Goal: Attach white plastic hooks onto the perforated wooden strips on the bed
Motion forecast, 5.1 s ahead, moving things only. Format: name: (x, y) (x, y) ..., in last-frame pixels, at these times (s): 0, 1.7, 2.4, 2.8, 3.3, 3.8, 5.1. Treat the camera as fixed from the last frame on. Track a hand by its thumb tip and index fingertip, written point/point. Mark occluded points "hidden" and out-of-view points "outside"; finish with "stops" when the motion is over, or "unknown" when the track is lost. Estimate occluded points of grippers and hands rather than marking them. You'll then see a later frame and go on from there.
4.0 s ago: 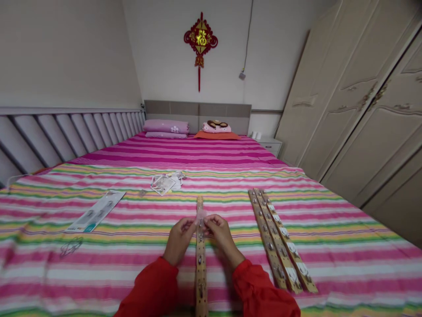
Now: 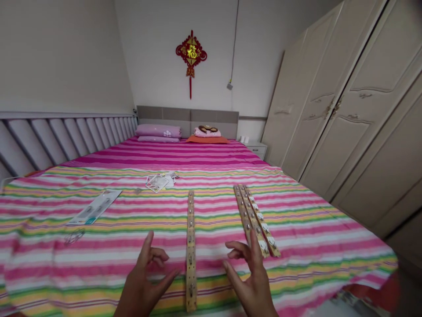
perforated wooden strip: (191, 238) (174, 216) (161, 210) (162, 210) (166, 217) (173, 221) (175, 221)
left hand: (174, 268)/(149, 230) (178, 242)/(168, 230) (155, 207)/(153, 207) (152, 205)/(157, 206) (149, 196)/(150, 196) unknown
right hand: (228, 261)/(250, 230) (177, 234)/(172, 232) (164, 218)/(158, 216) (167, 217)/(161, 215) (175, 224)/(169, 221) (190, 234)/(185, 230) (273, 241)/(271, 242)

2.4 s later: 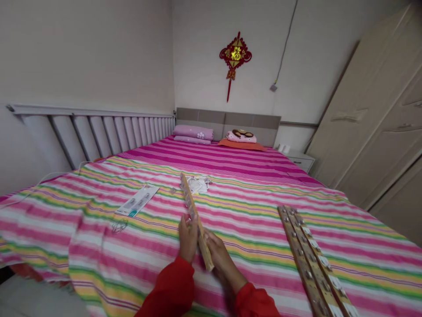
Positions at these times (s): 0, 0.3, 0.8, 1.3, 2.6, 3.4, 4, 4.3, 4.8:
perforated wooden strip: (194, 216) (195, 216) (200, 226) (210, 236) (210, 234) (214, 234) (216, 236) (224, 241) (224, 238)
perforated wooden strip: (320, 256) (320, 256) (320, 256) (320, 256) (320, 256) (328, 260) (288, 236) (239, 225) (213, 217)
left hand: (193, 215)/(190, 213) (189, 211)/(193, 211) (187, 200)/(187, 199) unknown
right hand: (204, 233)/(197, 227) (208, 232)/(200, 226) (217, 244)/(208, 236) (235, 264)/(225, 253) outside (372, 303)/outside (325, 284)/(325, 299) (268, 259)/(264, 273) (224, 242)/(214, 237)

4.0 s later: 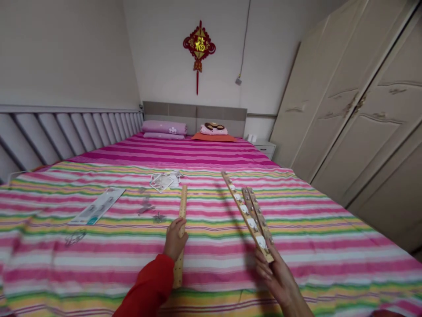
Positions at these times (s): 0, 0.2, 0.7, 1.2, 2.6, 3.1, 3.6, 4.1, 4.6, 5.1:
perforated wooden strip: (181, 225) (186, 227) (179, 223) (179, 223) (179, 223) (179, 223) (179, 223) (185, 228) (189, 227) (190, 228)
perforated wooden strip: (245, 212) (204, 211) (181, 209) (187, 223) hidden hidden (209, 230) (203, 226) (224, 224) (224, 224)
perforated wooden strip: (260, 216) (260, 216) (260, 216) (260, 216) (260, 216) (260, 216) (260, 216) (260, 216) (260, 216) (265, 226)
left hand: (185, 231)/(188, 222) (190, 228)/(189, 219) (183, 217)/(175, 213) (179, 203)/(175, 201) (175, 201)/(179, 202) (172, 193)/(177, 198) (181, 209)/(182, 204) (191, 242)/(191, 229) (191, 243)/(191, 232) (192, 243)/(192, 233)
right hand: (264, 241)/(264, 252) (222, 233)/(220, 246) (186, 228)/(178, 226) (189, 241)/(185, 238) unknown

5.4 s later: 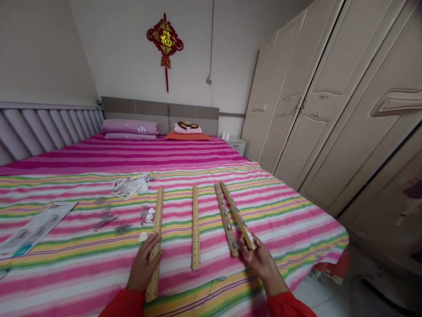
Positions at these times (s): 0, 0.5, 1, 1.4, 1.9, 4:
perforated wooden strip: (157, 234) (156, 232) (142, 237) (142, 237) (142, 237) (150, 236)
perforated wooden strip: (236, 214) (218, 207) (169, 208) (153, 212) (142, 224) hidden
white plastic hook: (251, 239) (222, 238) (172, 244) (135, 233) hidden (136, 234)
left hand: (161, 250)/(162, 239) (169, 247)/(169, 239) (172, 250)/(174, 251) (130, 233)/(131, 231) (142, 220)/(143, 216) (160, 248)/(162, 236)
right hand: (247, 232)/(244, 235) (227, 229)/(222, 233) (176, 236)/(172, 238) (162, 235)/(157, 242) (147, 250)/(146, 262) unknown

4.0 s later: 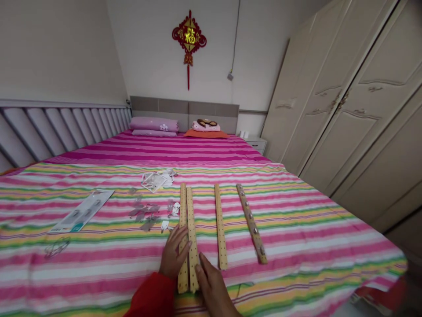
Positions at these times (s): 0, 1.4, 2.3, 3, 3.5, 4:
perforated wooden strip: (220, 222) (223, 216) (210, 226) (202, 225) stops
perforated wooden strip: hidden (208, 228) (194, 228) stops
perforated wooden strip: (250, 219) (250, 219) (250, 219) (249, 218) (247, 216) (177, 210)
left hand: (188, 241)/(189, 230) (207, 250)/(203, 245) (191, 251)/(185, 236) stops

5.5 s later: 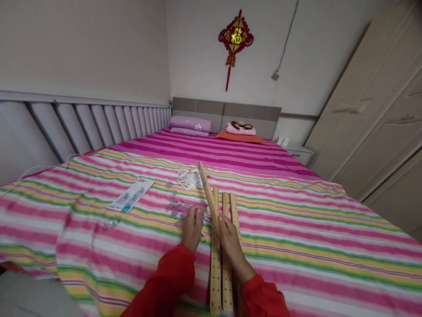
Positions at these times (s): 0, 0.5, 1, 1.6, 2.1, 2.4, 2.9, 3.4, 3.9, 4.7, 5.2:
perforated wooden strip: (216, 243) (216, 243) (216, 243) (216, 243) (216, 243) (218, 237) (217, 238) (219, 240) (219, 241) (220, 240) (226, 243)
perforated wooden strip: (236, 229) (236, 229) (236, 229) (236, 229) (236, 229) (236, 229) (236, 229) (239, 248) stops
perforated wooden strip: (226, 247) (226, 247) (226, 247) (226, 247) (226, 247) (226, 247) (226, 247) (253, 262) (241, 248) (231, 243) (231, 243)
perforated wooden strip: (210, 202) (209, 223) (212, 227) (215, 241) (253, 248) (256, 248) (253, 250) (250, 249) stops
left hand: (199, 209)/(203, 211) (193, 189)/(194, 193) (190, 191)/(193, 195) (189, 186)/(191, 194) unknown
right hand: (218, 215)/(212, 214) (224, 257)/(219, 248) (233, 266)/(225, 255) (240, 282)/(230, 268) (271, 285)/(257, 282) (268, 271)/(259, 280) (259, 276)/(251, 257) (255, 274)/(248, 256) (257, 279)/(248, 262) (263, 301)/(252, 284) outside/(295, 292)

